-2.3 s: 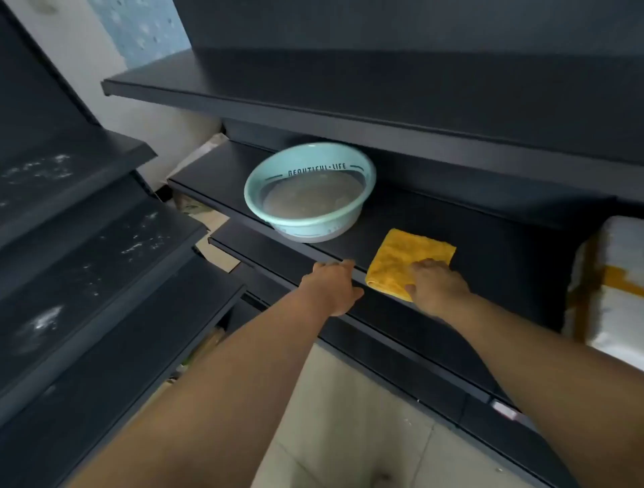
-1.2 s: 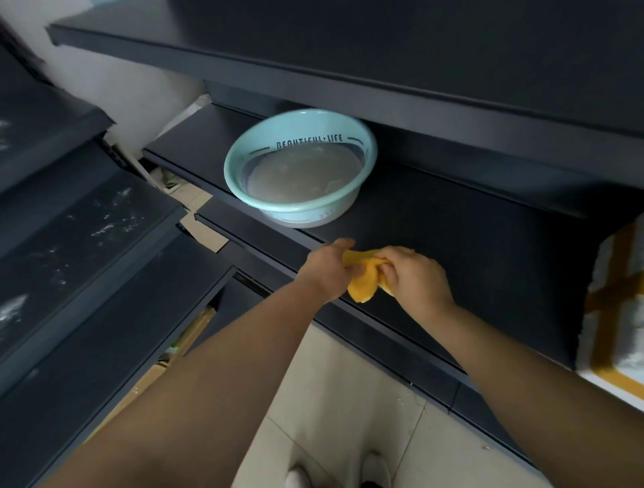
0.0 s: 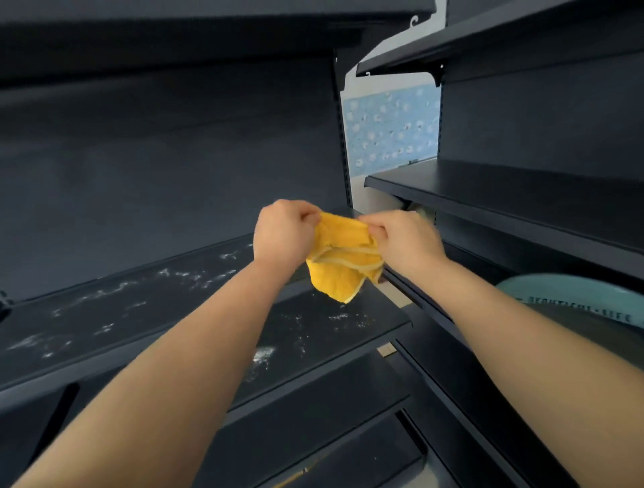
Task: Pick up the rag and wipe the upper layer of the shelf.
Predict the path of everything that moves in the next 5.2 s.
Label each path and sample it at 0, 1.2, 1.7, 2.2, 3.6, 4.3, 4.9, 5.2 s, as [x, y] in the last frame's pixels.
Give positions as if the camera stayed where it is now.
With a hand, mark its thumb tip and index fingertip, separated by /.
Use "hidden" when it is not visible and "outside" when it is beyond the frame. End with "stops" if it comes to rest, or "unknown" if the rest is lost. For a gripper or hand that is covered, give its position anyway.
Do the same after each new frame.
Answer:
yellow rag: [344, 256] [315, 268] [322, 260] [340, 244] [228, 268] [280, 259] [308, 266] [266, 279]
left hand: [309, 211]/[320, 208] [330, 256]/[336, 242] [339, 255]/[347, 242] [362, 239]/[373, 232] [243, 241]/[226, 244] [299, 234]/[286, 232] [331, 241]/[318, 234] [287, 250]/[275, 246]
right hand: [372, 221]/[352, 217] [378, 234]/[364, 236] [386, 231]/[369, 227] [401, 222]/[390, 216] [339, 233]/[324, 229] [378, 231]/[362, 230] [359, 239]/[344, 239] [322, 248]/[306, 246]

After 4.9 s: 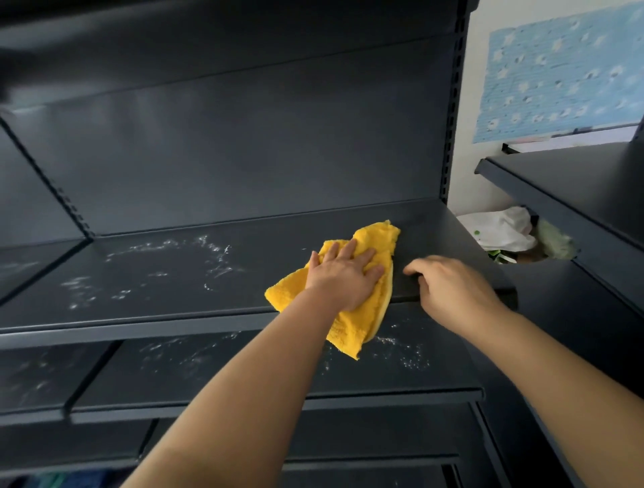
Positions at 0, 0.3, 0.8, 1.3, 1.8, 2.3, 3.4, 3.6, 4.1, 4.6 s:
yellow rag: [344, 286] [287, 289] [221, 291] [192, 291] [211, 272] [212, 262] [178, 259] [150, 263] [93, 282] [137, 297]
left hand: [383, 263]/[373, 244] [319, 260]/[312, 246] [246, 263]/[247, 250] [222, 275]/[233, 254] [238, 248]/[241, 234] [231, 236]/[230, 226] [37, 275]/[48, 267] [28, 281]/[44, 273] [13, 278]/[29, 272] [30, 300]/[49, 297]
right hand: [424, 274]/[402, 265] [363, 274]/[345, 262] [291, 279]/[278, 265] [262, 280]/[250, 267] [258, 258]/[252, 253] [235, 251]/[237, 247] [141, 237]/[163, 227] [110, 246]/[130, 232] [35, 283]/[53, 267] [93, 286]/[102, 272]

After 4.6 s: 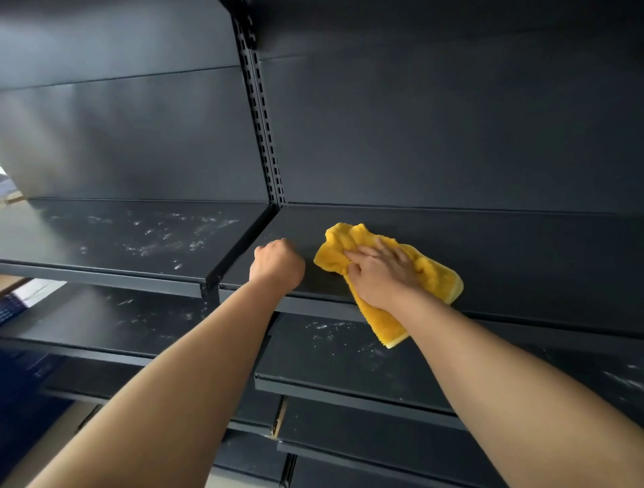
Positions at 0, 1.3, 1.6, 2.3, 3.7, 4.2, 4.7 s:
yellow rag: [388, 279] [317, 282] [296, 275] [307, 231] [303, 302] [376, 288] [304, 265]
left hand: [281, 262]/[290, 262] [210, 259]/[225, 249] [200, 252]/[214, 247] [209, 226]/[222, 211] [229, 236]/[247, 220] [235, 250]/[252, 235] [255, 238]/[268, 229]
right hand: [350, 258]/[343, 244] [264, 268]/[272, 246] [241, 260]/[258, 238] [270, 219]/[276, 211] [277, 297]/[262, 287] [360, 256]/[347, 233] [319, 274]/[315, 254]

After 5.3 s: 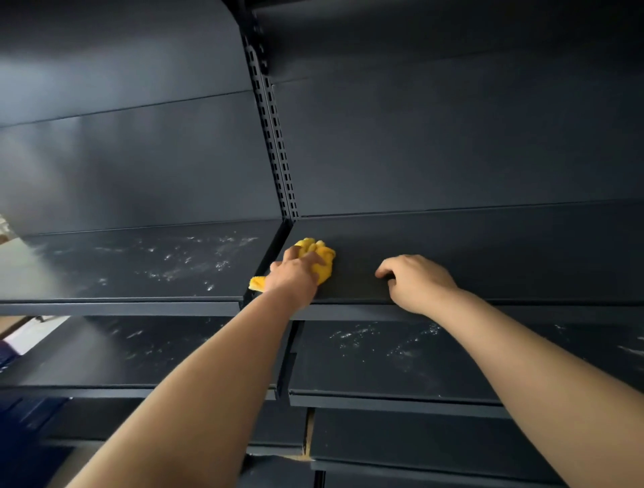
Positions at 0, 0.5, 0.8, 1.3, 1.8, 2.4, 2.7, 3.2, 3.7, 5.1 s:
yellow rag: [306, 264] [295, 239] [281, 208] [231, 228] [168, 236] [212, 242] [237, 249] [183, 265] [123, 268] [110, 282]
left hand: [314, 272]/[323, 258] [296, 250]/[312, 232] [274, 217]/[287, 201] [234, 235]/[246, 220] [176, 242]/[178, 230] [219, 251]/[228, 235] [241, 260]/[254, 242] [186, 276]/[202, 256] [126, 283]/[144, 260] [107, 297]/[129, 274]
right hand: [401, 278]/[375, 268] [341, 261]/[327, 252] [318, 253]/[309, 246] [263, 252]/[257, 245] [263, 250]/[256, 247] [276, 267]/[271, 249] [285, 274]/[278, 257] [246, 281]/[242, 271] [246, 283]/[242, 269] [166, 296]/[164, 274]

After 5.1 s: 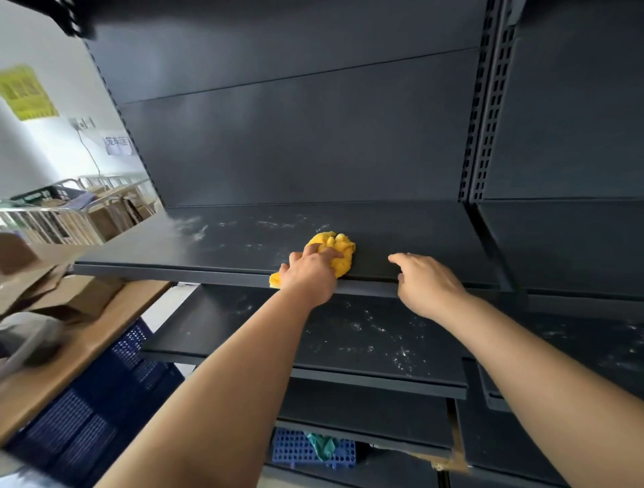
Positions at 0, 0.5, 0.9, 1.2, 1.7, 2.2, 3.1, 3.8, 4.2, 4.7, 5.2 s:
yellow rag: [325, 257] [269, 253] [314, 242] [328, 231] [325, 218] [279, 209] [208, 218] [269, 234] [266, 244] [179, 242] [176, 240]
left hand: [326, 273]/[341, 249] [271, 265]/[290, 247] [316, 253]/[335, 238] [333, 240]/[347, 227] [330, 228]/[340, 214] [280, 219]/[292, 205] [211, 231]/[220, 214] [270, 248]/[286, 228] [266, 253]/[283, 237] [179, 251]/[195, 237] [166, 221]/[179, 219]
right hand: [409, 276]/[392, 251] [355, 273]/[344, 250] [356, 254]/[357, 243] [364, 245]/[361, 241] [353, 236]/[349, 231] [309, 227]/[307, 222] [295, 231]/[286, 228] [327, 253]/[315, 242] [301, 255]/[291, 243] [233, 258]/[226, 255] [228, 253]/[223, 244]

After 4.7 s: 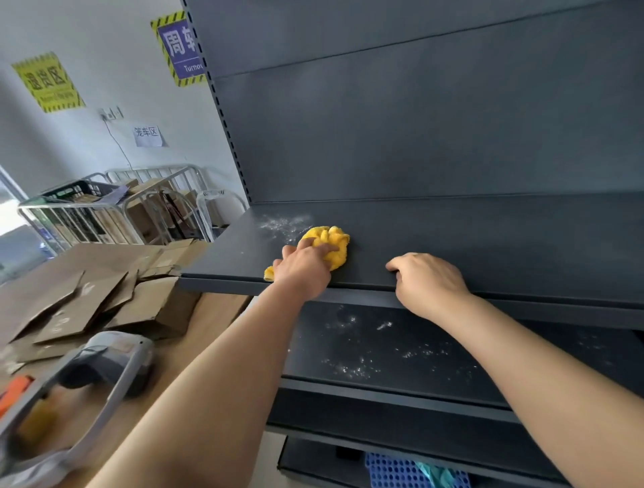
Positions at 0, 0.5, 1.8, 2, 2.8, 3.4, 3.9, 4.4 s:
yellow rag: [320, 251] [329, 250] [282, 243] [247, 247] [314, 261] [339, 248] [320, 227] [289, 212]
left hand: [324, 262]/[336, 244] [319, 224]/[329, 221] [285, 246]/[288, 228] [240, 251]/[244, 235] [326, 260]/[336, 245] [338, 249]/[357, 241] [319, 235]/[334, 219] [287, 225]/[300, 205]
right hand: [411, 273]/[391, 268] [409, 267]/[389, 254] [348, 265]/[332, 253] [322, 267]/[307, 254] [395, 269]/[376, 252] [385, 264]/[376, 261] [336, 249]/[339, 242] [313, 240]/[315, 234]

